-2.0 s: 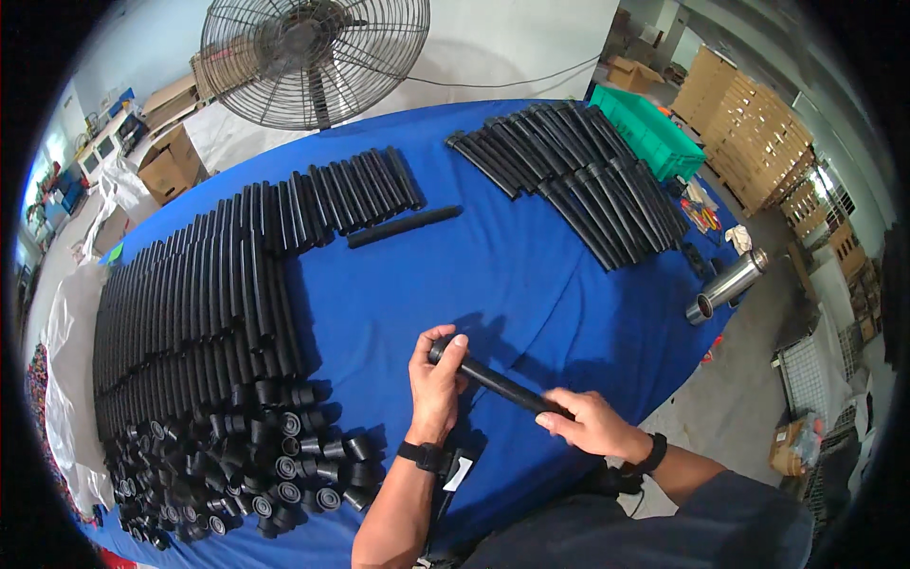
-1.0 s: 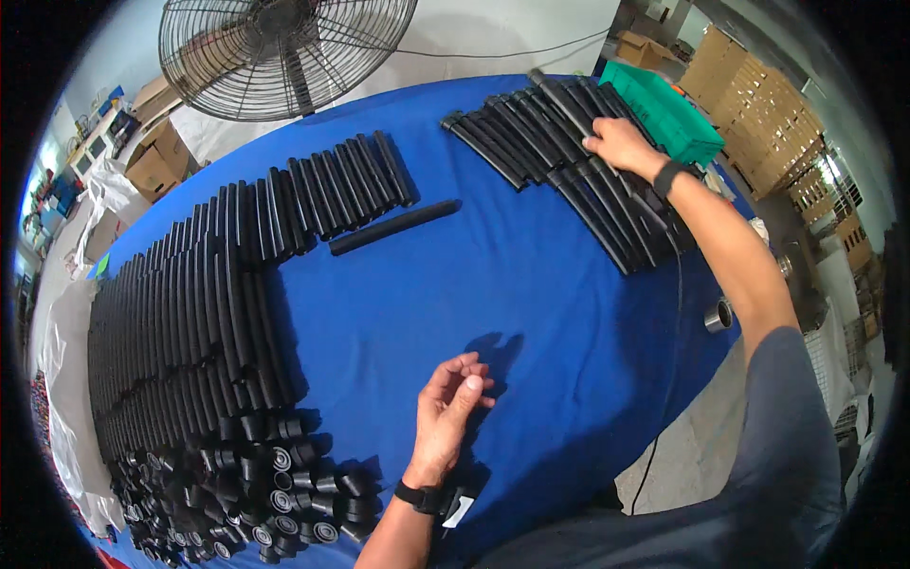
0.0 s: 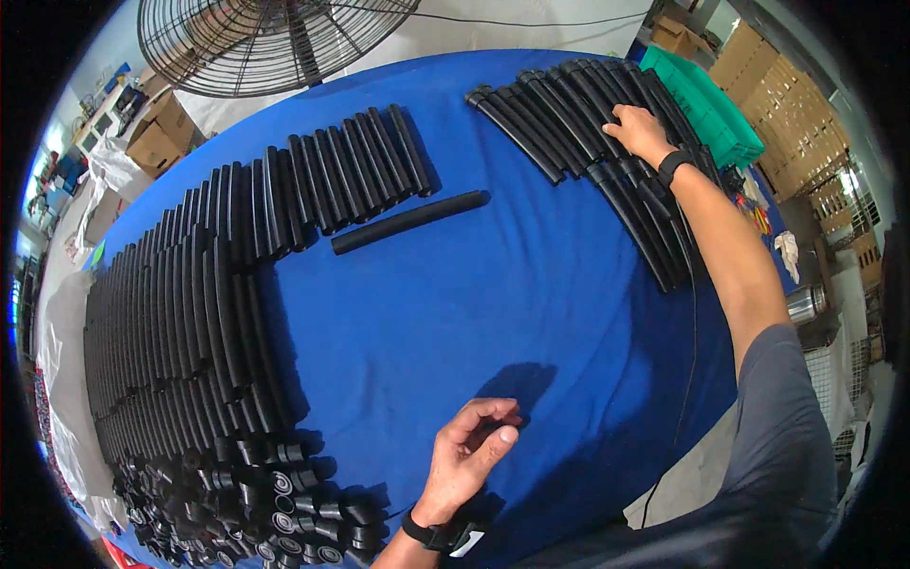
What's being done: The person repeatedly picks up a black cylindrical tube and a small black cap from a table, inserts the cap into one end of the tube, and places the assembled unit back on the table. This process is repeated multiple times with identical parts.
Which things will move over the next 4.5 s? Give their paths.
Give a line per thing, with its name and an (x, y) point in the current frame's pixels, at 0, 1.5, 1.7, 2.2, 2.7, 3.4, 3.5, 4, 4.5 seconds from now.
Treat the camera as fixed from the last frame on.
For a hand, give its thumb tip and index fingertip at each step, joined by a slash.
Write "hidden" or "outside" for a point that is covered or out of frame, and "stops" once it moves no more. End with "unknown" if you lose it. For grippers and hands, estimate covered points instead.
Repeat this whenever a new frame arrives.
black tube: (411, 220) (531, 373) (535, 362) (548, 367) stops
handful of black caps: hidden hidden hidden hidden (238, 476) (335, 460) (357, 444) (356, 445) hidden
left hand: (513, 431)/(512, 406) (532, 398)/(533, 398) (522, 429)/(514, 416) (268, 517)/(220, 467) (260, 503)/(242, 467) (356, 481)/(332, 433) (376, 469)/(358, 421) (361, 463)/(345, 419) (341, 433)/(332, 421)
right hand: (606, 126)/(620, 122) (567, 368)/(545, 362) (567, 357)/(541, 356) (571, 370)/(542, 371) (573, 374)/(543, 372) (571, 376)/(546, 375) (568, 378)/(542, 375) (565, 382)/(540, 381) (566, 383)/(549, 387)

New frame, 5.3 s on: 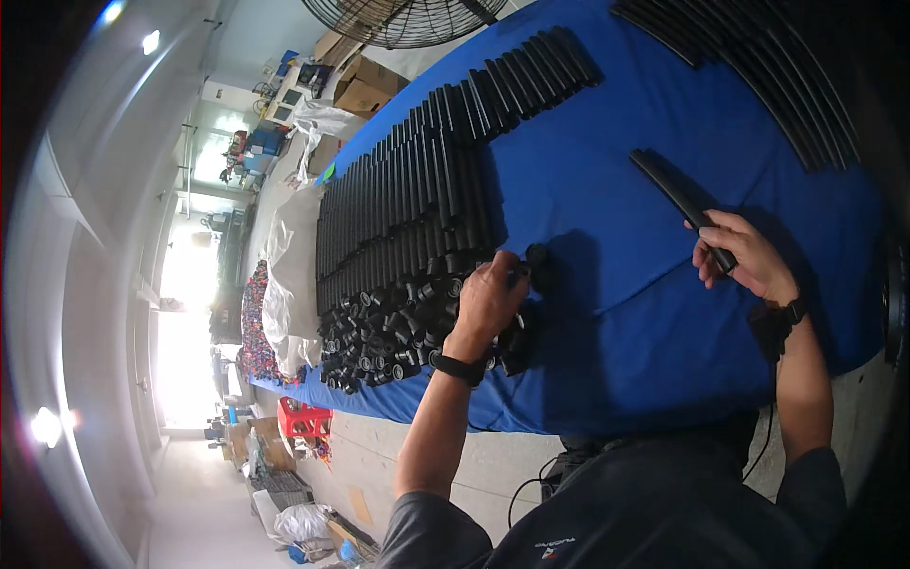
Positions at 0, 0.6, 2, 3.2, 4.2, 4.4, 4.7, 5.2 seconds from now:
small black cap: (518, 272) (540, 279) stops
small black cap: hidden hidden (438, 260) (508, 239) stops
left hand: (522, 280)/(513, 266) (467, 264)/(442, 256) (456, 260)/(440, 256) (501, 255)/(489, 240) (489, 270)/(477, 267) (483, 270)/(475, 267) (500, 287)/(482, 287) (491, 286)/(490, 280)

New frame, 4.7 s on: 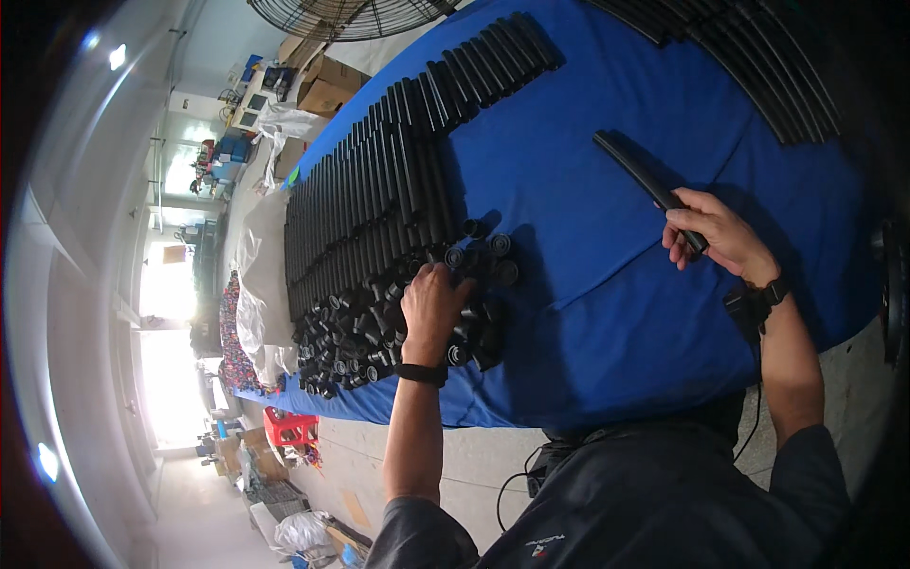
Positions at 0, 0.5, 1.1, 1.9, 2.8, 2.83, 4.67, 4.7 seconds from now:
left hand: (466, 282)/(448, 283) (456, 282)/(455, 276) (473, 312)/(477, 287) (443, 269)/(432, 266) (442, 274)/(438, 276) (435, 273)/(431, 274) (421, 301)/(417, 304) (420, 301)/(416, 303)

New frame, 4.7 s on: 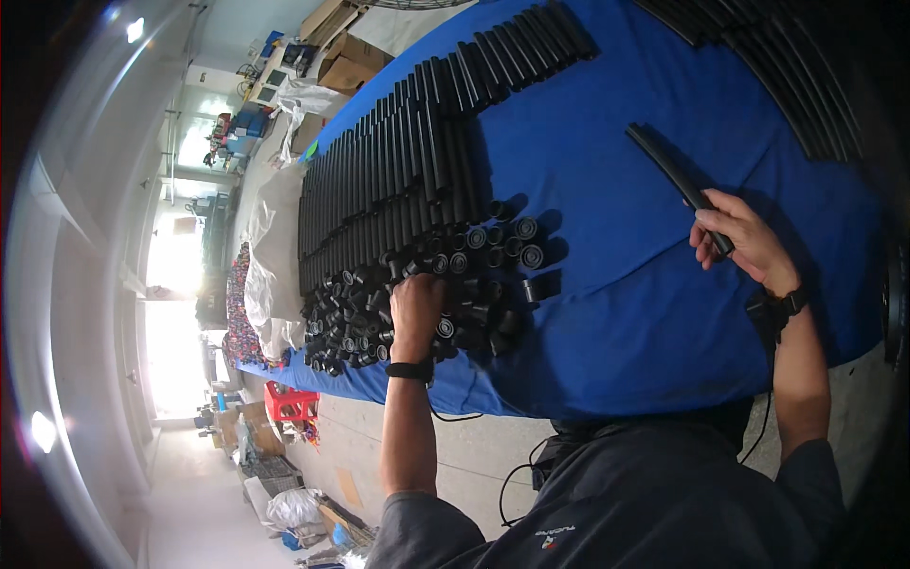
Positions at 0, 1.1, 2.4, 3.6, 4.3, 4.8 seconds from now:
left hand: (437, 281)/(433, 284) (477, 277)/(476, 275) (522, 325)/(512, 302) (506, 349)/(494, 329) (484, 319)/(469, 307) (497, 321)/(483, 315)

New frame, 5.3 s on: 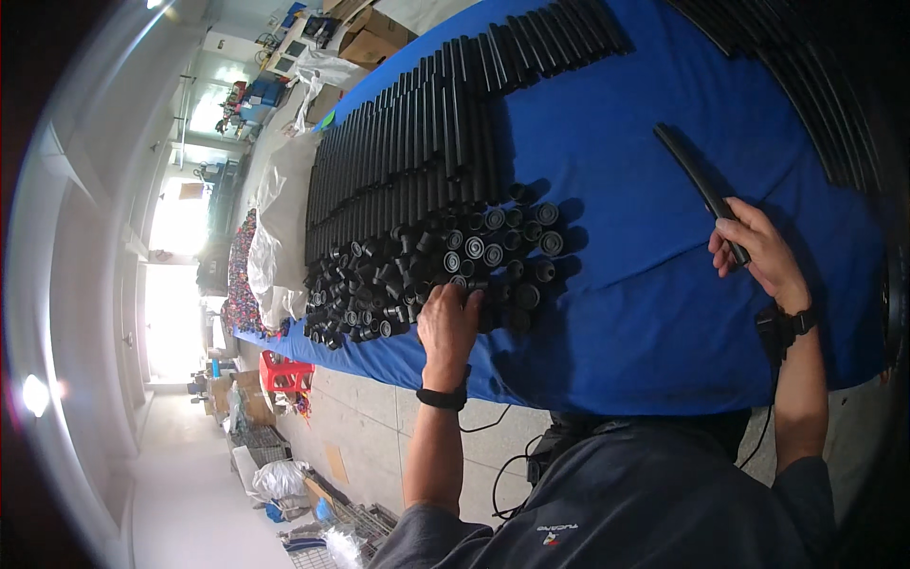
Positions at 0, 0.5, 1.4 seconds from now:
left hand: (475, 295)/(460, 297) (486, 304)/(484, 295) (419, 291)/(400, 281)

